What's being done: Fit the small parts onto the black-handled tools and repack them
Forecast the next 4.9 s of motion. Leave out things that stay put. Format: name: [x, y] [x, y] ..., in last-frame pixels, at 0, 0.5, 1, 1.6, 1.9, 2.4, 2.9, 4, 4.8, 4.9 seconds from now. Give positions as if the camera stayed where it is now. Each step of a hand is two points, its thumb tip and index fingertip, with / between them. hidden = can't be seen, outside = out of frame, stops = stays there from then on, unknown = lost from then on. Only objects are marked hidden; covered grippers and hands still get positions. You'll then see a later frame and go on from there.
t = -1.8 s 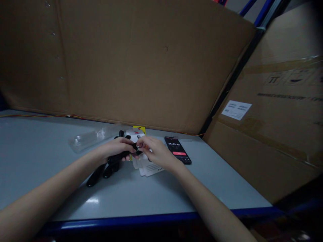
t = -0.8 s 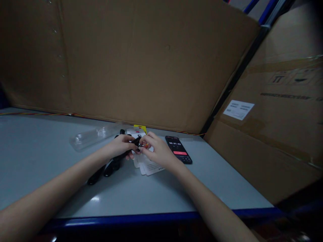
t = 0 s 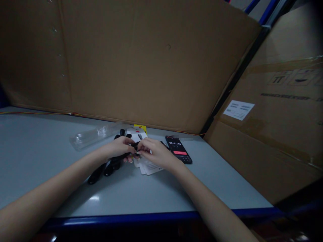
black two-handled spokeshave: [133, 149] [136, 146] [134, 140] [133, 139] [128, 136] [125, 137] [125, 137] [134, 146] [136, 147] [136, 148]
small black cap plate: hidden hidden [158, 144] [147, 141] [146, 149] [146, 149] [146, 149] [147, 139] stops
small steel blade: hidden hidden hidden hidden hidden [157, 145] [156, 144] [138, 143] [140, 148] [139, 146]
left hand: [139, 153]/[141, 152] [138, 152]/[139, 151] [139, 144]/[139, 142] [137, 140]/[137, 140] [132, 140]/[133, 135] [133, 140]/[134, 136] [132, 139]/[133, 135] [137, 139]/[141, 141] [140, 150]/[143, 144] [140, 150]/[142, 143]
right hand: [141, 152]/[140, 153] [150, 146]/[144, 144] [153, 145]/[152, 144] [147, 140]/[152, 146] [147, 145]/[154, 149] [158, 141]/[161, 142] [149, 147]/[151, 144] [143, 144]/[143, 137] [143, 142]/[144, 134] [146, 138]/[148, 133]

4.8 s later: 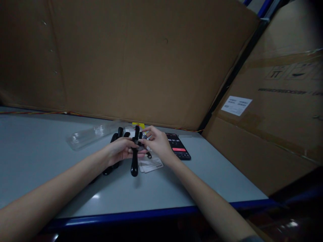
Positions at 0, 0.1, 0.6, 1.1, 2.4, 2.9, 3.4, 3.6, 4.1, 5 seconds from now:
black two-handled spokeshave: [136, 145] [135, 146] [136, 145] [135, 145] [130, 142] [131, 143] [136, 147] stops
small black cap plate: [144, 136] [146, 135] [138, 144] [136, 144] [131, 140] [133, 142] [138, 146] [138, 147] hidden hidden
small thumb screw: hidden hidden hidden hidden [154, 144] [153, 144] [140, 142] [139, 143] [137, 144] hidden
left hand: [139, 148]/[143, 142] [140, 147]/[141, 141] [138, 142]/[142, 140] [138, 144]/[142, 141] [134, 141]/[134, 136] [134, 140]/[137, 139] [139, 151]/[142, 141] [140, 152]/[141, 140] [141, 153]/[141, 141] [142, 153]/[142, 140]
right hand: [142, 140]/[144, 132] [145, 136]/[147, 131] [138, 139]/[139, 137] [140, 141]/[138, 134] [157, 148]/[154, 143] [153, 145]/[153, 143] [144, 144]/[139, 143] stops

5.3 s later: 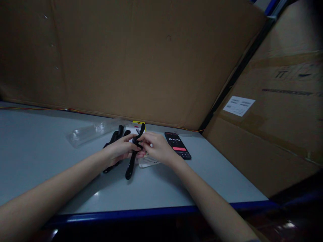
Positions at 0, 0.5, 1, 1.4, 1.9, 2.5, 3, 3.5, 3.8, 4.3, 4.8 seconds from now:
left hand: [142, 150]/[143, 138] [138, 141]/[143, 138] [139, 140]/[142, 139] [138, 141]/[142, 140] [142, 152]/[143, 139] stops
right hand: [143, 143]/[139, 145] [144, 142]/[140, 143] [142, 144]/[138, 145] [143, 143]/[136, 142] [139, 143]/[143, 143] [145, 140]/[145, 145] [145, 138]/[145, 142] [143, 138]/[145, 144] [144, 137]/[146, 144] [143, 138]/[145, 144] [142, 139]/[143, 145]

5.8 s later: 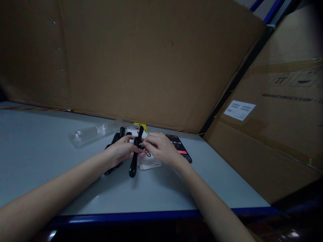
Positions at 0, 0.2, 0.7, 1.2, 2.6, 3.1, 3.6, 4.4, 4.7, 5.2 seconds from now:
black two-handled spokeshave: [137, 146] [138, 147] [138, 147] [138, 143] [139, 147] [140, 146] [139, 145] [138, 137] [139, 139] [154, 130]
clear plastic blister shell: [93, 132] [93, 132] [93, 132] [93, 132] [93, 132] [93, 132] [93, 132] [93, 132] [93, 132] [103, 127]
left hand: [143, 152]/[141, 138] [143, 153]/[141, 139] [144, 155]/[142, 138] [144, 155]/[146, 140] [143, 155]/[145, 138] [144, 154]/[146, 138] [143, 152]/[145, 137] [143, 138]/[139, 128] [144, 138]/[141, 128] [124, 124]/[119, 115]
right hand: [145, 144]/[144, 148] [145, 143]/[141, 146] [142, 147]/[146, 146] [145, 148]/[144, 140] [143, 146]/[146, 149] [145, 148]/[148, 147] [143, 141]/[146, 147] [141, 143]/[141, 144] [138, 145]/[141, 146] [153, 129]/[151, 131]

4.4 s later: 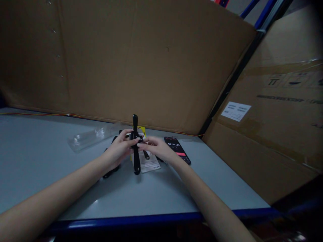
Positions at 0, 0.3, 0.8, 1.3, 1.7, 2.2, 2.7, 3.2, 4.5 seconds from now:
black two-handled spokeshave: [136, 141] [137, 142] [151, 133] [151, 134] [149, 132] [137, 137] [130, 139] [115, 130] [121, 140]
clear plastic blister shell: [92, 136] [92, 136] [101, 131] [98, 127] [121, 126] [135, 137] [128, 141] [112, 133] [117, 143]
yellow and white backing card: [147, 158] [147, 158] [147, 158] [147, 158] [147, 158] [147, 158] [147, 158] [143, 152] [152, 126]
left hand: [141, 141]/[137, 132] [142, 142]/[139, 131] [123, 128]/[118, 119] [100, 123]/[95, 122] [124, 118]/[130, 121] [135, 135]/[140, 133] [136, 138]/[136, 134] [120, 130]/[122, 127] [127, 137]/[128, 133]
right hand: [139, 146]/[140, 148] [136, 149]/[139, 149] [151, 132]/[149, 134] [150, 133]/[151, 135] [148, 137]/[150, 132] [136, 148]/[135, 132] [149, 135]/[150, 130] [140, 157]/[152, 153] [158, 131]/[156, 124]

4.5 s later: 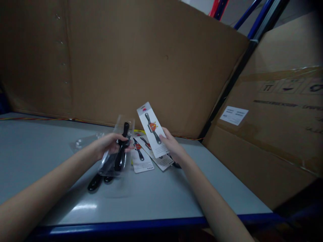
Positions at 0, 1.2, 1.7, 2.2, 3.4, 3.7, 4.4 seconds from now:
black two-handled spokeshave: [123, 144] [125, 165] [125, 166] [125, 165] [123, 168] [105, 180] [92, 183]
clear plastic blister shell: [119, 147] [115, 170] [115, 170] [116, 170] [116, 174] [109, 178] [116, 167]
yellow and white backing card: [153, 130] [181, 122] [181, 120] [179, 119] [160, 140] [139, 152] [123, 160]
left hand: [128, 141]/[130, 137] [131, 166]/[141, 158] [131, 166]/[141, 158] [131, 166]/[141, 156] [140, 147]/[146, 158] [137, 141]/[142, 155] [138, 147]/[142, 148]
right hand: [159, 135]/[156, 128] [175, 129]/[183, 130] [176, 127]/[185, 129] [173, 127]/[182, 129] [177, 127]/[179, 124] [161, 133]/[166, 126] [149, 139]/[158, 127]

